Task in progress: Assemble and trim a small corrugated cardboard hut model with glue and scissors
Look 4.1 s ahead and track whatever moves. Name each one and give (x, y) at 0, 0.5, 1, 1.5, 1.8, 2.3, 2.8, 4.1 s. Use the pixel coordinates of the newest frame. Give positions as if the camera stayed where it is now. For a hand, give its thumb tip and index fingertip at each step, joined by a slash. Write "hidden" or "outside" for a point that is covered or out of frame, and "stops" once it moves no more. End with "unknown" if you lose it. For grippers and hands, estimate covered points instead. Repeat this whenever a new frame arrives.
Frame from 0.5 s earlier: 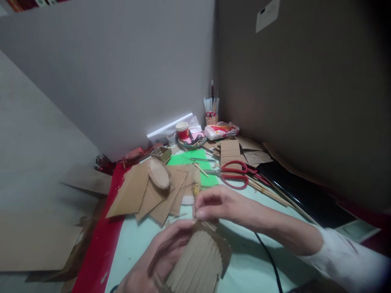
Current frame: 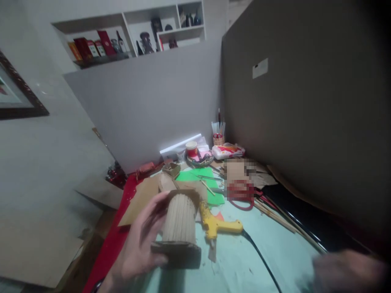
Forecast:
corrugated cardboard hut model: (180, 225) (190, 188) (183, 173) (188, 174) (192, 171) (192, 170) (194, 174) (195, 176)
left hand: (165, 268)/(169, 195) (188, 206)/(172, 159) (187, 193)/(170, 150) (189, 194)/(178, 158) (190, 191)/(179, 152) (197, 197)/(176, 150) (198, 198)/(179, 150) (199, 200)/(176, 148)

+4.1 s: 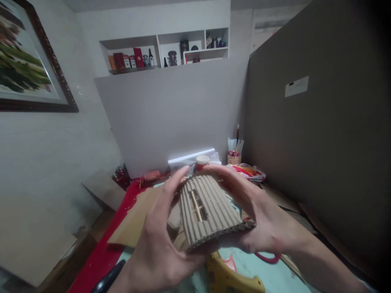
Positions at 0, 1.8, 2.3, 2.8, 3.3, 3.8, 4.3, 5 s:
corrugated cardboard hut model: (209, 212) (176, 203) (178, 209) (168, 207) (172, 214) (185, 204) (192, 191) (181, 189)
right hand: (213, 247)/(202, 171) (190, 277)/(200, 163) (207, 256)/(196, 171) (194, 258)/(199, 167) (214, 247)/(209, 167) (211, 234)/(204, 175) (221, 214)/(211, 165) (209, 186)/(183, 203)

